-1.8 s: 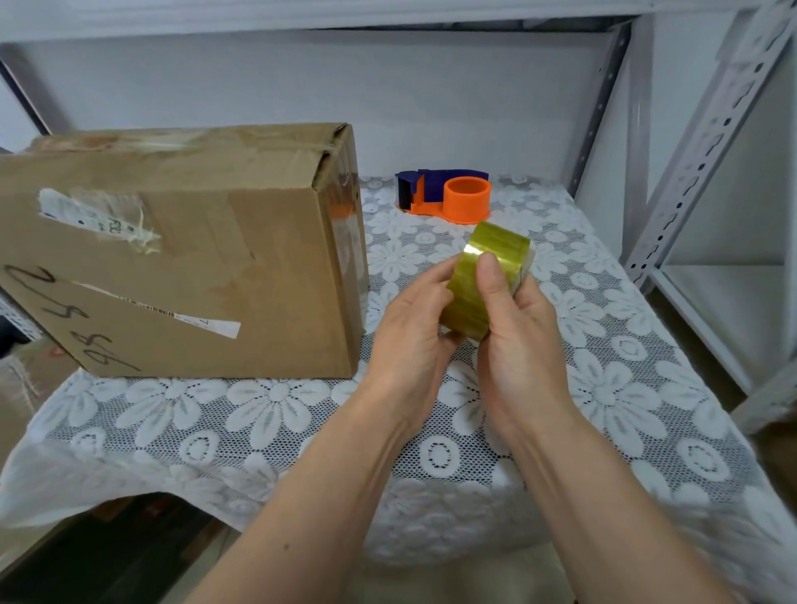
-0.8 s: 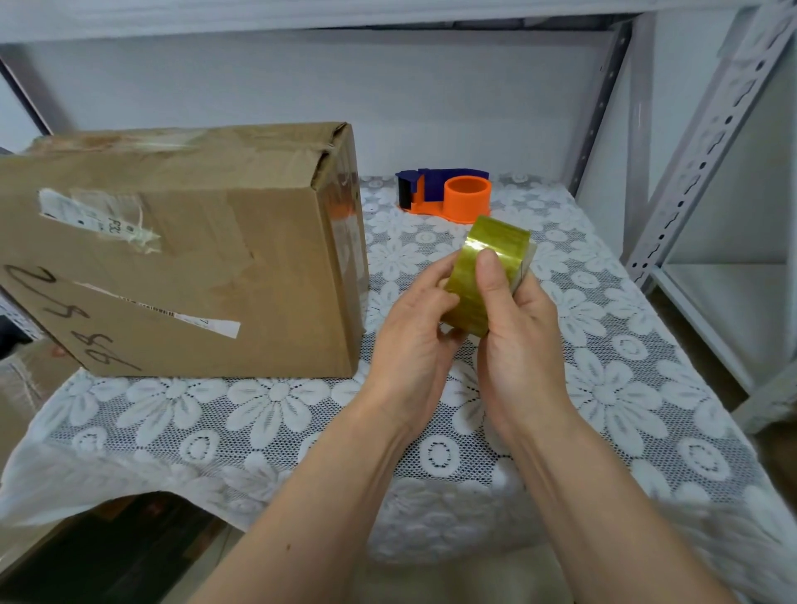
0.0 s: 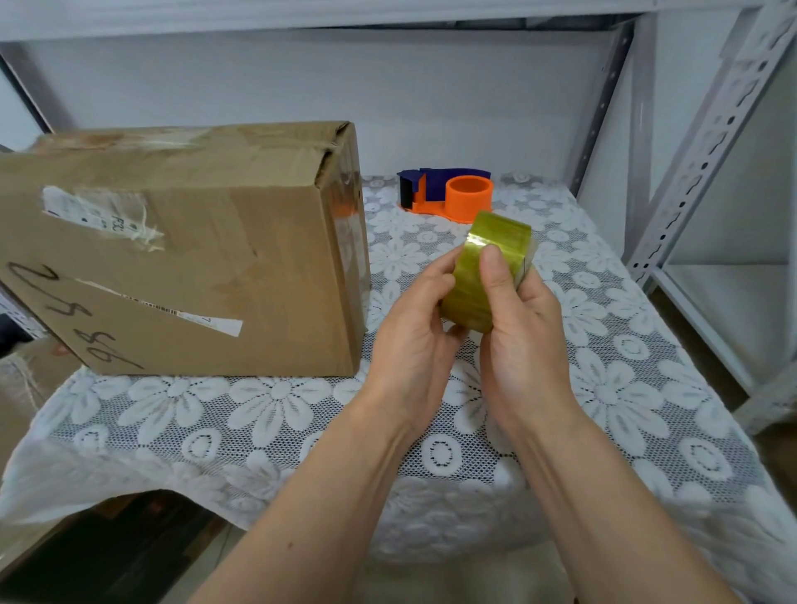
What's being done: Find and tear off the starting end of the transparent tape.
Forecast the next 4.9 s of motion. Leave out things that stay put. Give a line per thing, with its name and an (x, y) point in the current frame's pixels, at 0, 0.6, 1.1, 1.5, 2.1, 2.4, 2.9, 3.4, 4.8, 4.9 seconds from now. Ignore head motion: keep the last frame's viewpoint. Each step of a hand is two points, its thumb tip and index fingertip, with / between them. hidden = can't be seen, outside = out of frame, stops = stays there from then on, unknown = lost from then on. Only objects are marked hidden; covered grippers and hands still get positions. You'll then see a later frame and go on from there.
yellowish transparent tape roll: (488, 269) (491, 268) (506, 268) (505, 265) (495, 269) (502, 273) (502, 276) (492, 290) stops
left hand: (453, 282)/(478, 248) (459, 289)/(480, 240) (468, 290)/(466, 266) (462, 288)/(457, 272) (449, 288)/(445, 291) (457, 291)/(452, 273) (451, 285)/(446, 287) (452, 297)/(448, 299) (468, 298)/(461, 276) (463, 292)/(460, 282)
right hand: (485, 250)/(458, 243) (492, 245)/(462, 241) (505, 241)/(476, 245) (494, 244)/(478, 263) (481, 250)/(462, 268) (495, 246)/(470, 259) (492, 249)/(466, 261) (490, 257)/(465, 271) stops

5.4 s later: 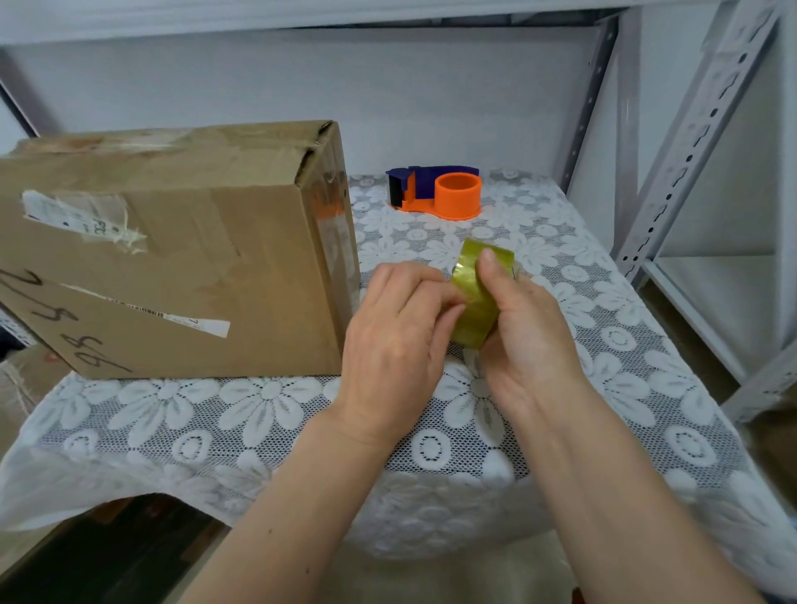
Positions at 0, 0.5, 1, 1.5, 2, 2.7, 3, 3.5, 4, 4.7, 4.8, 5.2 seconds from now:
yellowish transparent tape roll: (478, 291) (474, 288) (478, 288) (474, 290) (480, 291) (443, 272) (441, 268) (439, 273) (439, 282) (419, 280) (421, 279) (409, 277)
left hand: (449, 295)/(444, 294) (453, 294)/(451, 291) (453, 288)/(452, 288) (453, 290)/(453, 290) (470, 283)/(420, 210) (435, 278)/(442, 278) (432, 276)/(443, 271) (428, 278)/(437, 272) (426, 286)/(443, 276) (459, 292)/(441, 271) (467, 297)/(449, 273) (470, 294)/(449, 276)
right hand: (478, 254)/(456, 260) (492, 242)/(460, 261) (483, 248)/(448, 275) (490, 248)/(454, 263) (499, 240)/(461, 260) (456, 254)/(485, 256) (444, 281)/(472, 277) (464, 273)/(472, 280) (467, 285)/(474, 293) (473, 259)/(458, 256) (466, 260)/(461, 254) (458, 269)/(459, 255)

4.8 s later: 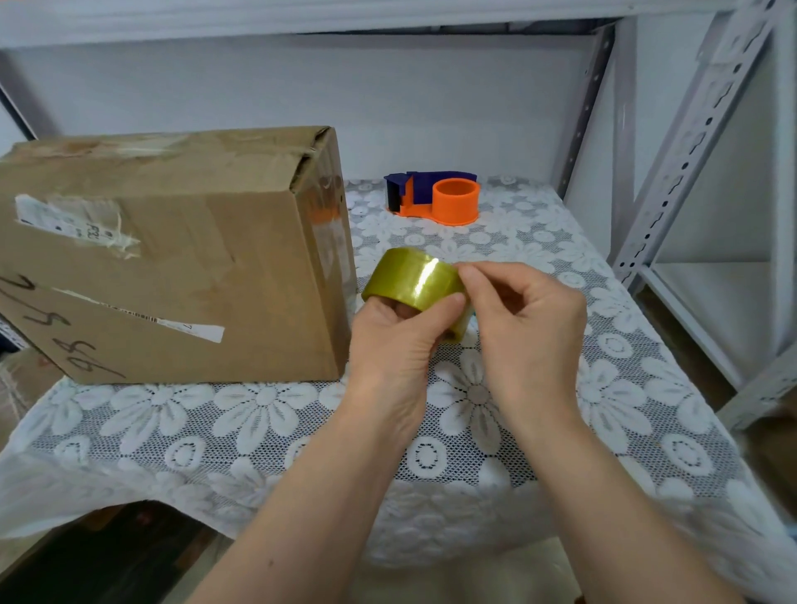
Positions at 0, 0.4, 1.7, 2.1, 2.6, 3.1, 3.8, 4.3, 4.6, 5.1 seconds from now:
yellowish transparent tape roll: (417, 285) (406, 283) (406, 281) (415, 283) (406, 273) (425, 280) (419, 296) (415, 294) (431, 291) (426, 286)
left hand: (464, 303)/(446, 279) (467, 301)/(445, 283) (461, 311)/(443, 284) (465, 314)/(448, 281) (459, 302)/(438, 265) (443, 287)/(445, 260) (413, 282)/(433, 270) (433, 293)/(441, 269) (452, 303)/(454, 266) (452, 311)/(451, 267)
right hand: (463, 267)/(458, 261) (455, 275)/(455, 262) (452, 279)/(452, 265) (463, 275)/(459, 273) (444, 273)/(458, 293) (460, 279)/(465, 295) (437, 296)/(445, 306) (447, 282)/(448, 294) (460, 267)/(455, 260) (456, 282)/(457, 278)

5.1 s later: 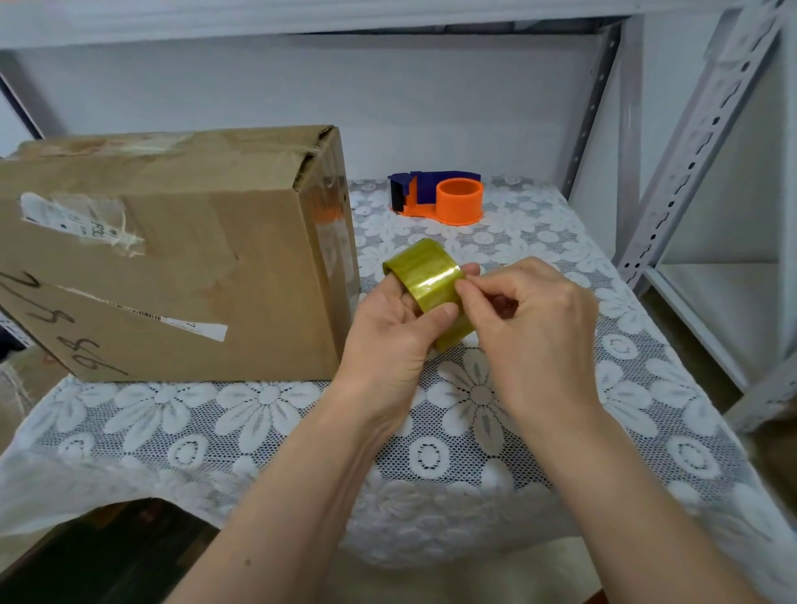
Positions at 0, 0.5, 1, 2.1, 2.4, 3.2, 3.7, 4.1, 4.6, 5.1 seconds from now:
yellowish transparent tape roll: (430, 285) (435, 288) (424, 286) (423, 275) (422, 275) (419, 269) (410, 263) stops
left hand: (455, 311)/(454, 267) (458, 306)/(458, 263) (455, 315)/(450, 269) (462, 310)/(449, 258) (461, 312)/(447, 259) (465, 305)/(447, 258) (455, 301)/(435, 246) (461, 303)/(443, 242) (458, 297)/(438, 240) (453, 287)/(435, 241)

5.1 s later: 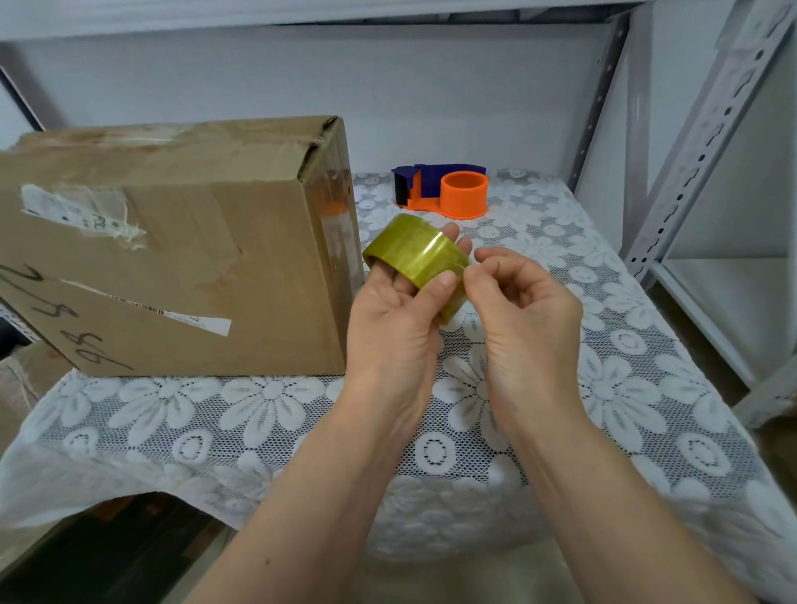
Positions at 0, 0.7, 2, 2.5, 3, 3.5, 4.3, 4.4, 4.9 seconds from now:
yellowish transparent tape roll: (417, 260) (406, 248) (442, 279) (443, 286) (451, 294) stops
left hand: (459, 281)/(441, 235) (467, 278)/(434, 217) (481, 324)/(476, 274) (451, 289)/(445, 255) (451, 276)/(451, 274) (456, 269)/(453, 289) (438, 267)/(444, 280) (438, 260)/(441, 284) (455, 288)/(442, 257)
right hand: (462, 272)/(467, 274) (463, 254)/(459, 279) (489, 273)/(495, 277) (472, 300)/(481, 267) (474, 263)/(469, 245) (471, 263)/(471, 278) (475, 287)/(469, 280) (471, 290)/(465, 279) (468, 290)/(471, 277)

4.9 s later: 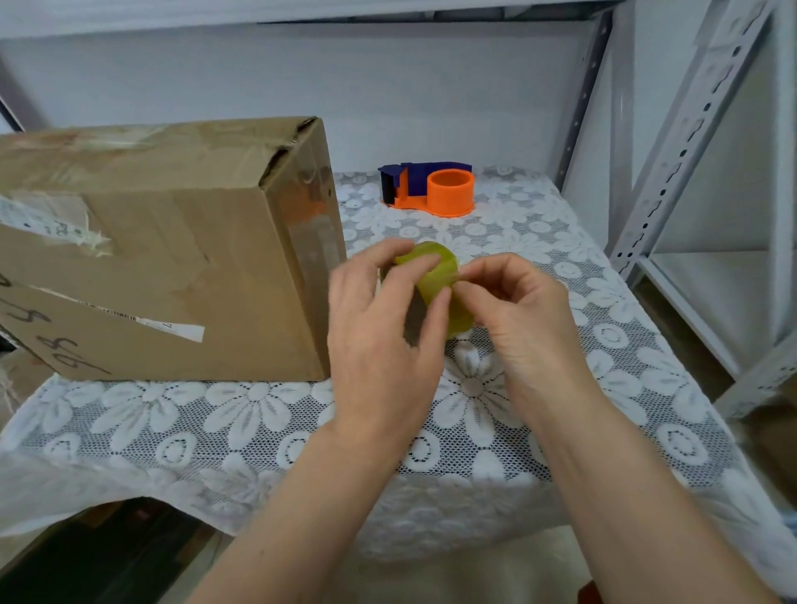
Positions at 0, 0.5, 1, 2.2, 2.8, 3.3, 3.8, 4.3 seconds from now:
left hand: (437, 286)/(424, 255) (418, 266)/(412, 257) (430, 291)/(422, 257) (437, 277)/(429, 261) (437, 276)/(430, 270) (437, 276)/(428, 274) (435, 274)/(432, 272) (435, 282)/(430, 268)
right hand: (451, 287)/(453, 275) (454, 284)/(456, 274) (453, 280)/(456, 273) (450, 282)/(449, 277) (455, 281)/(453, 274) (488, 273)/(465, 254) (469, 276)/(472, 222) (451, 283)/(470, 228)

